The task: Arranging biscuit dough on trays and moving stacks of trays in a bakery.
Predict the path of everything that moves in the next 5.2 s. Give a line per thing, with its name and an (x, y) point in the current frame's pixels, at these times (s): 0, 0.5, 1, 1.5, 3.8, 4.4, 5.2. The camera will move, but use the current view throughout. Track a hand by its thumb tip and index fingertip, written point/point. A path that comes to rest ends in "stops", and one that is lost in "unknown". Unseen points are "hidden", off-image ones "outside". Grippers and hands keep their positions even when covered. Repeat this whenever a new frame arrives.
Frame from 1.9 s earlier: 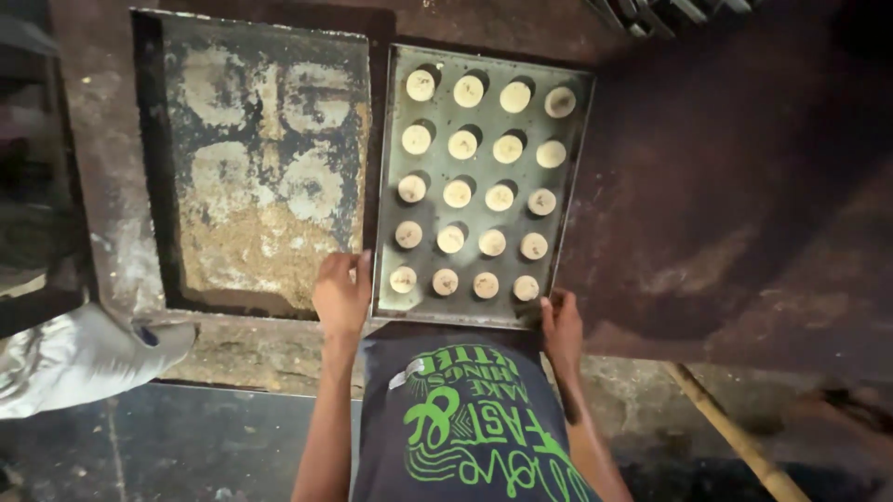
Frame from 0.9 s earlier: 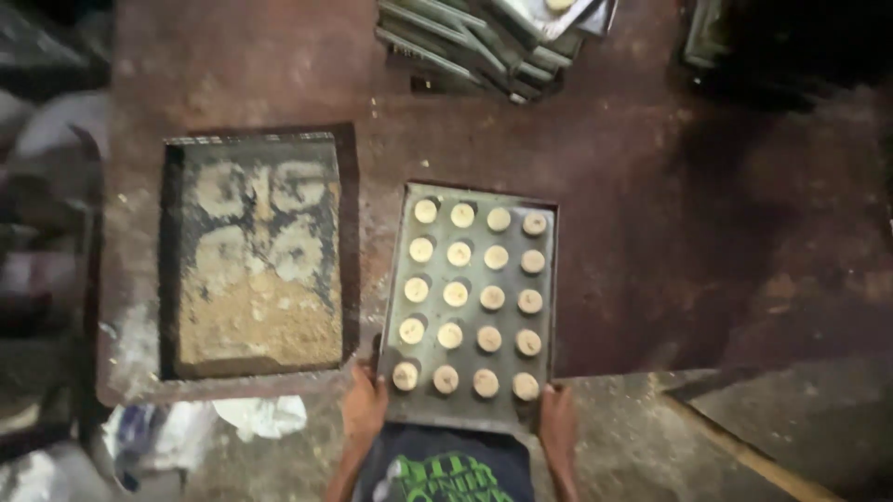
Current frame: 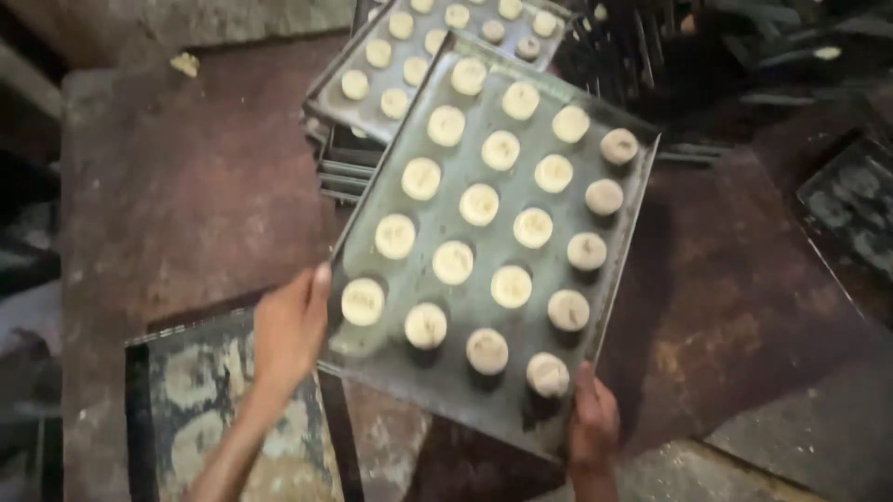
silver baking tray of dough rounds: (495, 230) (474, 78) (461, 63) (464, 58) (438, 83) (445, 36) (454, 12)
left hand: (324, 271)/(319, 289) (366, 46)/(360, 69) (370, 50)/(368, 68) (341, 50)/(345, 79) unknown
right hand: (588, 371)/(561, 388) (536, 172)/(521, 184) (513, 154)/(503, 183) (508, 161)/(498, 182) (478, 139)/(476, 151) (477, 128)/(475, 146) (484, 120)/(482, 142)

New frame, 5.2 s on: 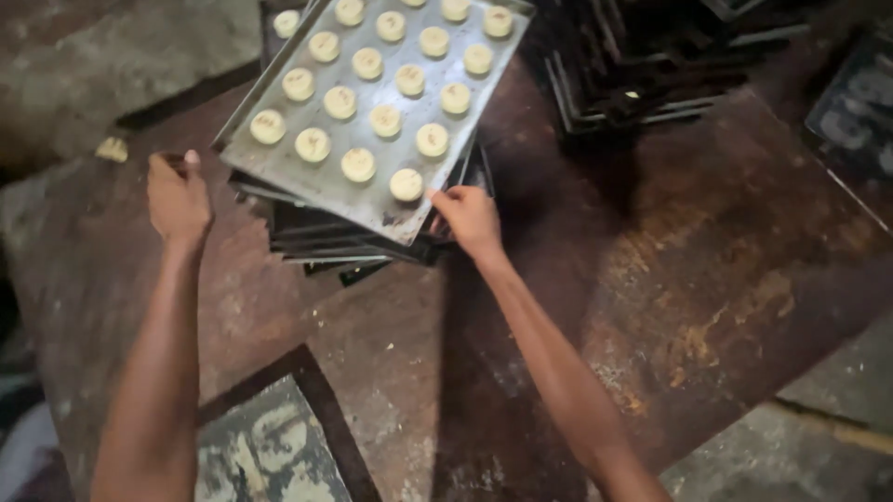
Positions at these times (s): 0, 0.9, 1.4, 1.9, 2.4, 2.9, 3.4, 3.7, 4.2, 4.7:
left hand: (194, 159)/(180, 168) outside outside outside outside outside outside outside unknown
right hand: (432, 192)/(435, 211) outside outside outside outside outside outside outside outside outside

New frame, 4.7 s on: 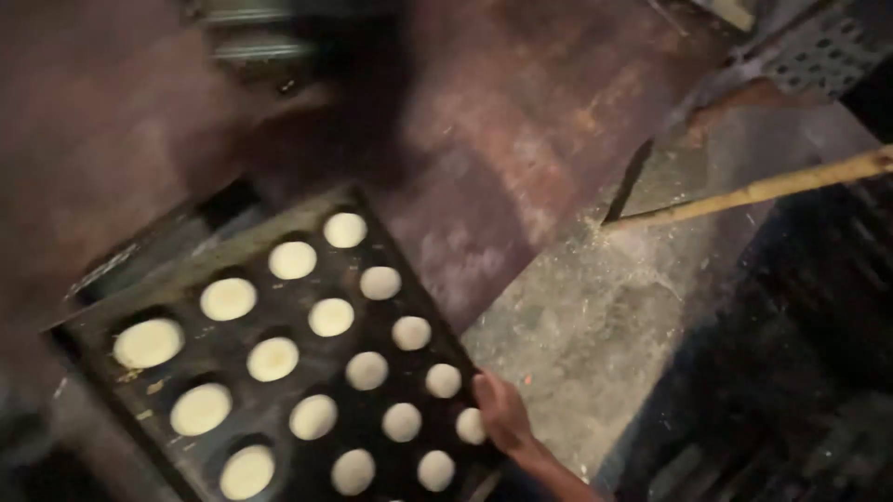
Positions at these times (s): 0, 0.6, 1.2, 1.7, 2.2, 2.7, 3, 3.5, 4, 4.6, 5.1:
black baking tray of dough rounds: (293, 376) (449, 151) (448, 194) stops
left hand: (307, 381)/(299, 394) (388, 261)/(382, 269) (342, 362)/(338, 360) (321, 390)/(316, 375) (422, 325)/(429, 315) (431, 292)/(431, 275) (420, 253)/(417, 242) (372, 161)/(370, 142) (338, 395)/(326, 374) (480, 326)/(479, 319) (496, 274)/(499, 266)
right hand: (475, 371)/(474, 360) (552, 182)/(544, 192) (548, 177)/(547, 186) (351, 368)/(341, 364) (464, 299)/(465, 292) (467, 265)/(467, 258) (463, 223)/(460, 214) (423, 142)/(418, 130) (367, 372)/(348, 372) (510, 295)/(511, 288) (526, 247)/(529, 241)

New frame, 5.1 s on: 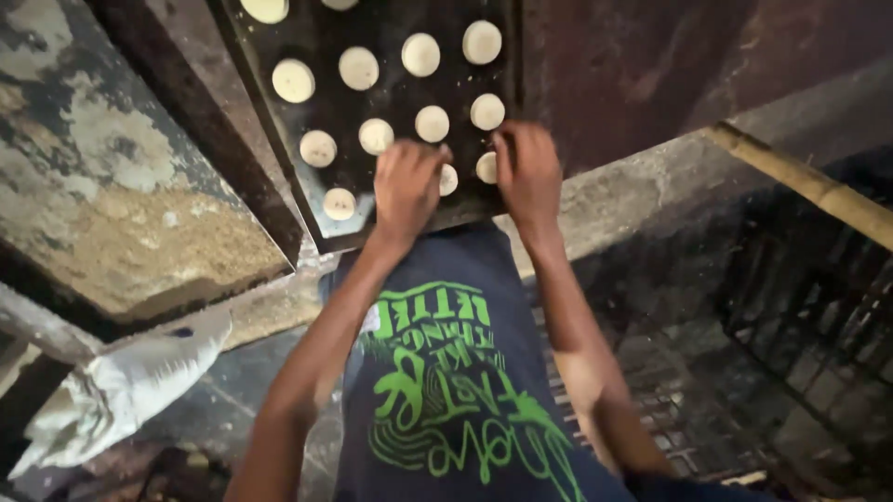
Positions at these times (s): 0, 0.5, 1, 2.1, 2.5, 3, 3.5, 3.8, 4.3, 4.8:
left hand: (442, 165)/(447, 156) (423, 50)/(421, 43) outside (216, 267)/(195, 253) (264, 280)/(257, 266) (261, 245)/(261, 238) (274, 268)/(272, 264) (273, 297)/(264, 294) (282, 326)/(233, 316) (278, 250)/(271, 244)
right hand: (495, 138)/(503, 130) (494, 28)/(496, 13) outside (301, 225)/(285, 212) outside outside (280, 245)/(275, 238) (272, 284)/(271, 276) (323, 278)/(317, 262) (513, 72)/(512, 58)

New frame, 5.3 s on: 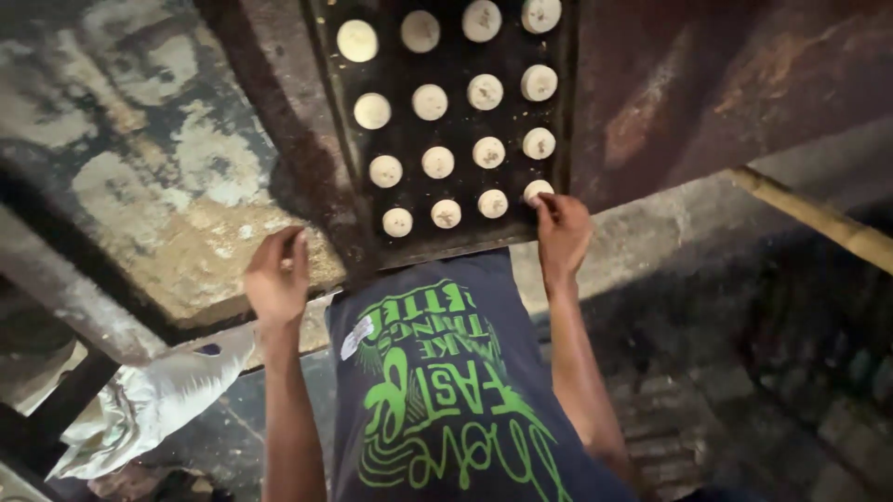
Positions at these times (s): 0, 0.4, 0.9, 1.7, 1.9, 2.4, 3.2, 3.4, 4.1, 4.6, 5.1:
black baking tray of dough rounds: (458, 100) (458, 100) (441, 55) (455, 124) (446, 124) outside hidden hidden hidden hidden hidden
left hand: (298, 236)/(293, 229) (273, 264)/(264, 253) (358, 209)/(339, 196) (354, 222)/(348, 223) (354, 219)/(350, 219) outside unknown
right hand: (541, 201)/(548, 194) (324, 236)/(292, 214) (557, 171)/(576, 165) (566, 211)/(571, 210) (557, 177)/(551, 190) (653, 22)/(619, 74) outside outside unknown

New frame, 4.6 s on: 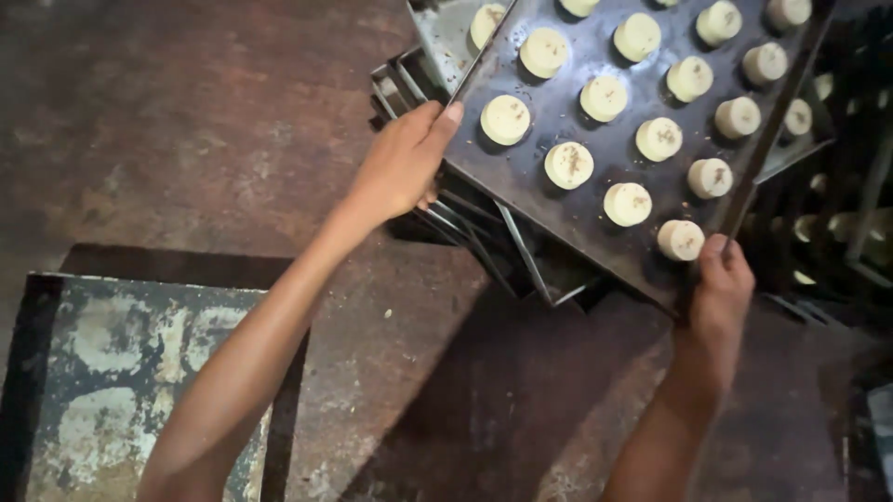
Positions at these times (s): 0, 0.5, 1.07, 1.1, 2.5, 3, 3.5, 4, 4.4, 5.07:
black baking tray of dough rounds: (642, 105) (632, 120) (662, 88) (662, 88) (662, 88) hidden hidden hidden hidden hidden
left hand: (452, 109)/(437, 142) (352, 91)/(391, 120) (184, 468)/(170, 441) (177, 479)/(164, 453) outside outside outside outside outside outside
right hand: (715, 236)/(692, 231) (760, 261)/(699, 221) (756, 364)/(730, 316) (746, 371)/(718, 326) (392, 481)/(403, 473) (453, 481)/(467, 466) (79, 477)/(76, 457) outside outside outside

